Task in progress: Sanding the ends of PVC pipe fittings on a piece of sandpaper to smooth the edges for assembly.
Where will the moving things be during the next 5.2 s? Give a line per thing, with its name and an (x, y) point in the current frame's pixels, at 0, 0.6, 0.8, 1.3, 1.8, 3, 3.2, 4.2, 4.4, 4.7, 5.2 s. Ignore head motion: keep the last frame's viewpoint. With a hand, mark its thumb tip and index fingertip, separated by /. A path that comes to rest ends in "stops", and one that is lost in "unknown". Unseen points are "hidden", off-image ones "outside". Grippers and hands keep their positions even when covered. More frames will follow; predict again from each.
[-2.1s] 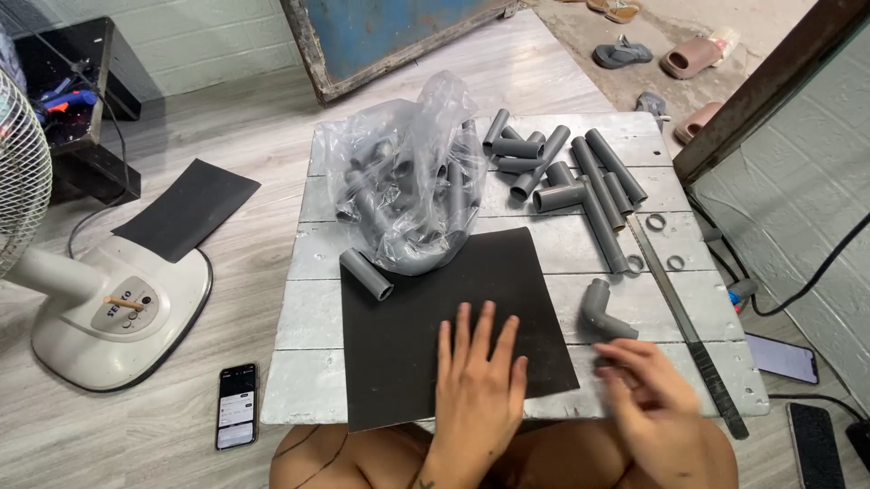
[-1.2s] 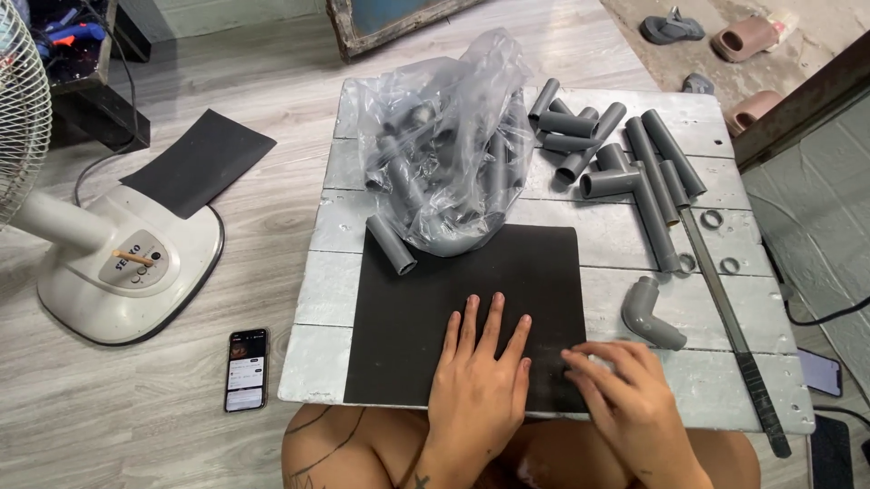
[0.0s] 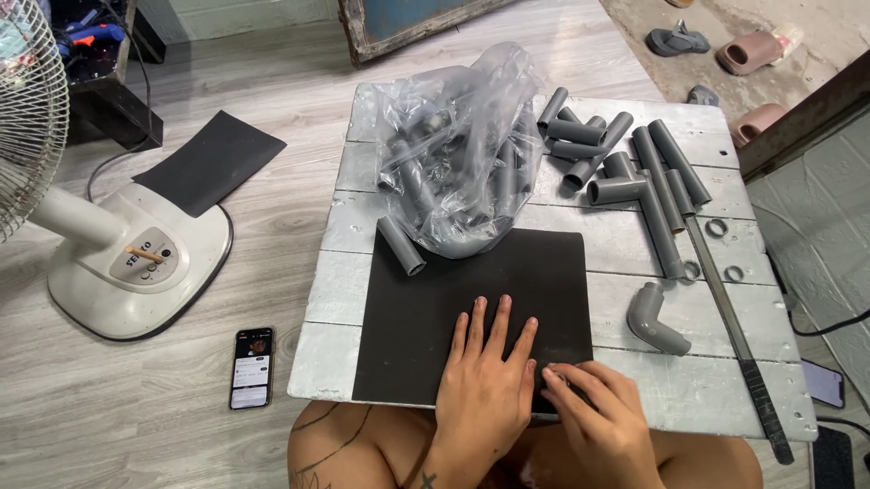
short gray PVC pipe piece: (557, 382) (570, 372) (542, 389) (615, 386) (584, 371) (572, 380) (585, 368) (608, 390) (600, 404) (598, 408) (594, 414)
left hand: (533, 366)/(532, 323) (530, 368)/(530, 324) (530, 369)/(531, 326) (564, 404)/(540, 338) (561, 415)/(544, 341) (555, 412)/(545, 344) (559, 412)/(545, 341) (583, 425)/(584, 376) (594, 431)/(597, 399) (590, 425)/(586, 413) (584, 423)/(592, 418)
right hand: (549, 399)/(547, 379) (572, 388)/(566, 357) (539, 412)/(531, 391) (622, 406)/(626, 383) (584, 393)/(593, 370) (577, 399)/(575, 365) (586, 383)/(582, 351) (621, 393)/(600, 371) (609, 405)/(595, 378) (606, 414)/(595, 381) (584, 425)/(587, 393)

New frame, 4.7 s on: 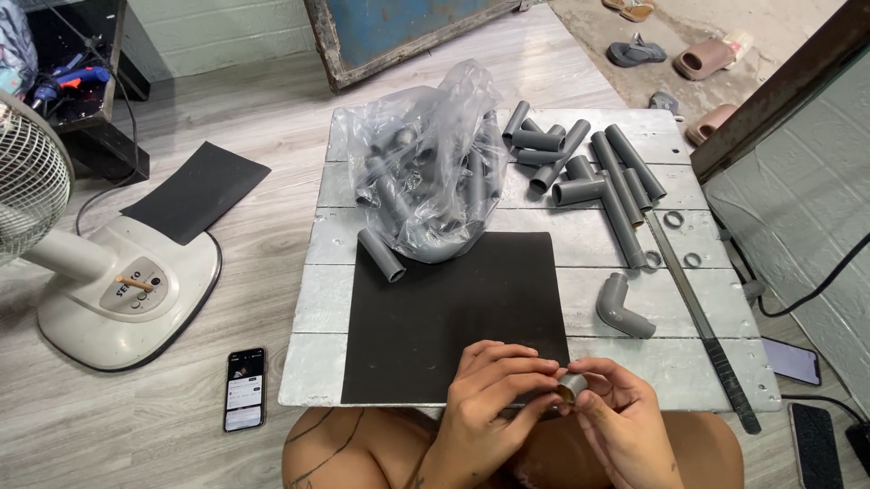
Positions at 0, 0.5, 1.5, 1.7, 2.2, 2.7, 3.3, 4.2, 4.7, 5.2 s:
short gray PVC pipe piece: (571, 387) (567, 393) (558, 385) (558, 387) (554, 382) (545, 361) (550, 365) (547, 375) (552, 376) (558, 383)
left hand: (559, 400)/(553, 388) (552, 397)/(557, 390) (546, 392)/(551, 371) (544, 390)/(545, 379) (533, 384)/(533, 379) (533, 374)/(535, 357) (539, 384)/(540, 373) (532, 386)/(527, 389) (419, 324)/(432, 341) (550, 402)/(550, 372)
right hand: (582, 395)/(571, 366) (564, 409)/(565, 379) (562, 399)/(568, 366) (560, 402)/(560, 371) (564, 402)/(560, 375) (560, 381)/(550, 347) (560, 388)/(558, 360) (558, 396)/(556, 372) (562, 396)/(560, 375) (563, 395)/(565, 389)

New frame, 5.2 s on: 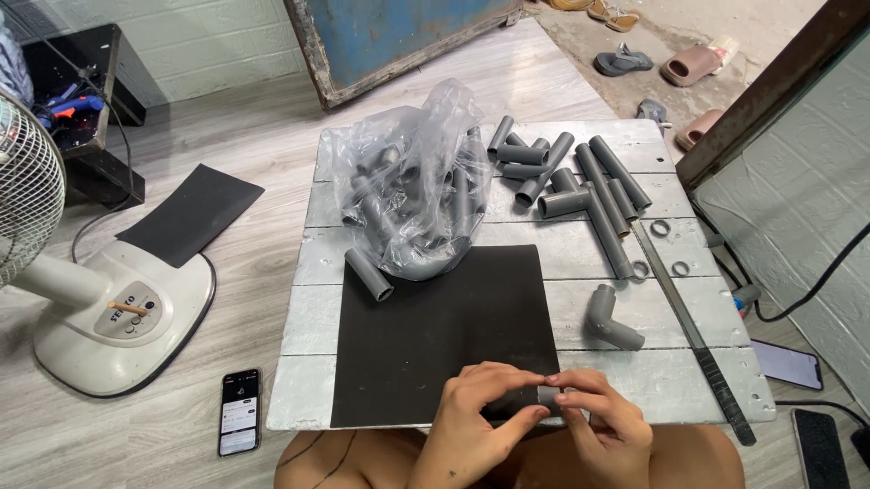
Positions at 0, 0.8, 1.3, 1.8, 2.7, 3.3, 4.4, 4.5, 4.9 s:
left hand: (539, 417)/(538, 386) (546, 411)/(537, 392) (548, 410)/(535, 395) (550, 412)/(536, 360) (518, 403)/(521, 380) (503, 398)/(505, 375) (511, 392)/(511, 399) (515, 395)/(511, 400) (538, 418)/(541, 398)
right hand: (555, 408)/(557, 402) (556, 408)/(559, 382) (557, 407)/(562, 380) (564, 402)/(564, 379) (536, 410)/(537, 388) (544, 405)/(538, 384) (552, 407)/(555, 378) (553, 405)/(557, 375) (559, 410)/(564, 384)

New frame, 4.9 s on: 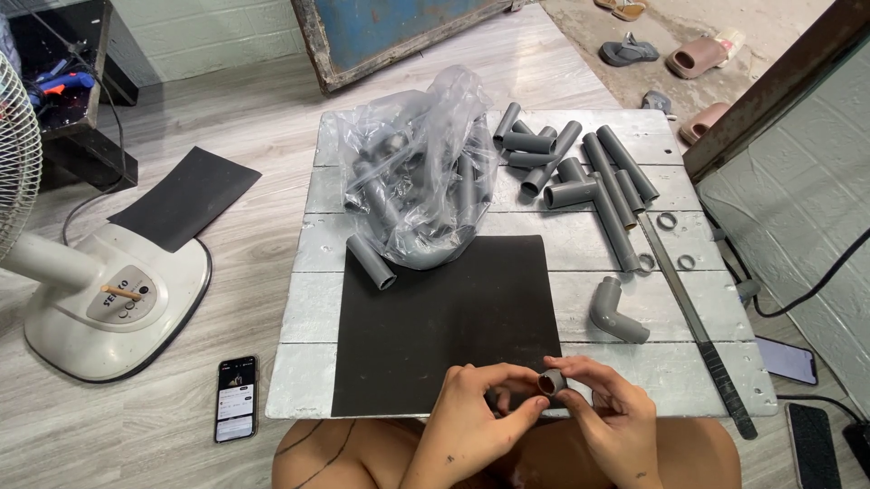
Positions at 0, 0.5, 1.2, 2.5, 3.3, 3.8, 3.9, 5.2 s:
short gray PVC pipe piece: (552, 382) (555, 386) (551, 388) (531, 319) (584, 383) (549, 382) (547, 383) (549, 365)
left hand: (539, 408)/(542, 387) (541, 392)/(541, 401) (529, 394)/(531, 404) (494, 353)/(490, 315) (492, 353)/(490, 324) stops
right hand: (558, 400)/(564, 374) (558, 404)/(578, 391) (558, 400)/(573, 390) (532, 327)/(524, 308) (602, 389)/(594, 366) (553, 397)/(549, 375) (550, 399)/(546, 376) (557, 379)/(546, 362)

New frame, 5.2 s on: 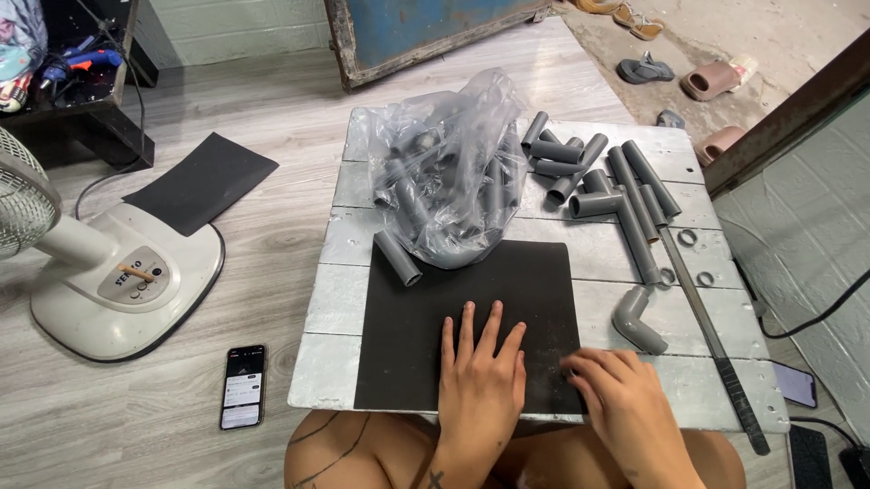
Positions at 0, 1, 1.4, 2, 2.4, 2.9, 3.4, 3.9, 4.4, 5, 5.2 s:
short gray PVC pipe piece: (568, 372) (522, 330) (520, 341) (517, 360) (628, 380) (664, 395) (635, 399) (610, 407) (586, 412) (580, 419) (575, 422)
left hand: (518, 358)/(519, 325) (471, 349)/(488, 311) (462, 344)/(477, 311) (439, 332)/(458, 307) (446, 335)/(464, 306) (454, 340)/(474, 307) (465, 333)/(499, 346) (595, 431)/(610, 412) (584, 424)/(575, 421) (576, 435)/(580, 427) (566, 441)/(569, 437)
right hand: (576, 386)/(565, 369) (527, 336)/(522, 319) (497, 358)/(488, 337) (522, 370)/(516, 352) (622, 404)/(631, 379) (653, 409)/(667, 387) (644, 419)/(650, 398) (610, 427)/(617, 410) (584, 440)/(594, 417) (582, 447)/(589, 424) (581, 446)/(581, 423)

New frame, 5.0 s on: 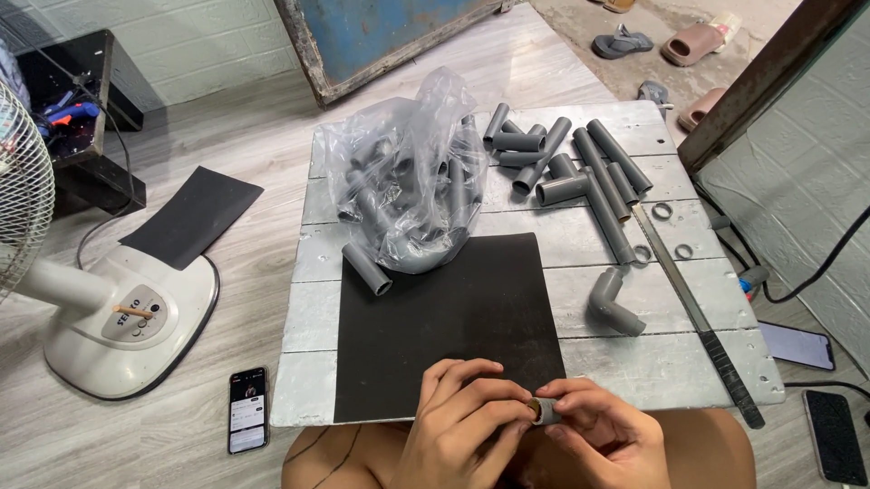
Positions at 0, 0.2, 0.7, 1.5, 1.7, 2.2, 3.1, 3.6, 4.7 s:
short gray PVC pipe piece: (542, 410) (538, 414) (534, 418) (542, 415) (536, 413) (531, 393) (528, 354) (514, 368) (534, 350)
left hand: (528, 428)/(530, 421) (521, 436)/(523, 431) (511, 428)/(516, 427) (526, 440)/(524, 384) (529, 433)/(537, 398) (523, 411)/(533, 381) (491, 368)/(490, 320) (489, 366)/(488, 320) (484, 371)/(492, 321)
right hand: (556, 436)/(558, 413) (554, 436)/(551, 413) (549, 439)/(545, 418) (556, 425)/(551, 402) (552, 426)/(548, 402) (546, 405)/(540, 372) (526, 371)/(524, 348) (517, 382)/(512, 357) (533, 364)/(536, 342)

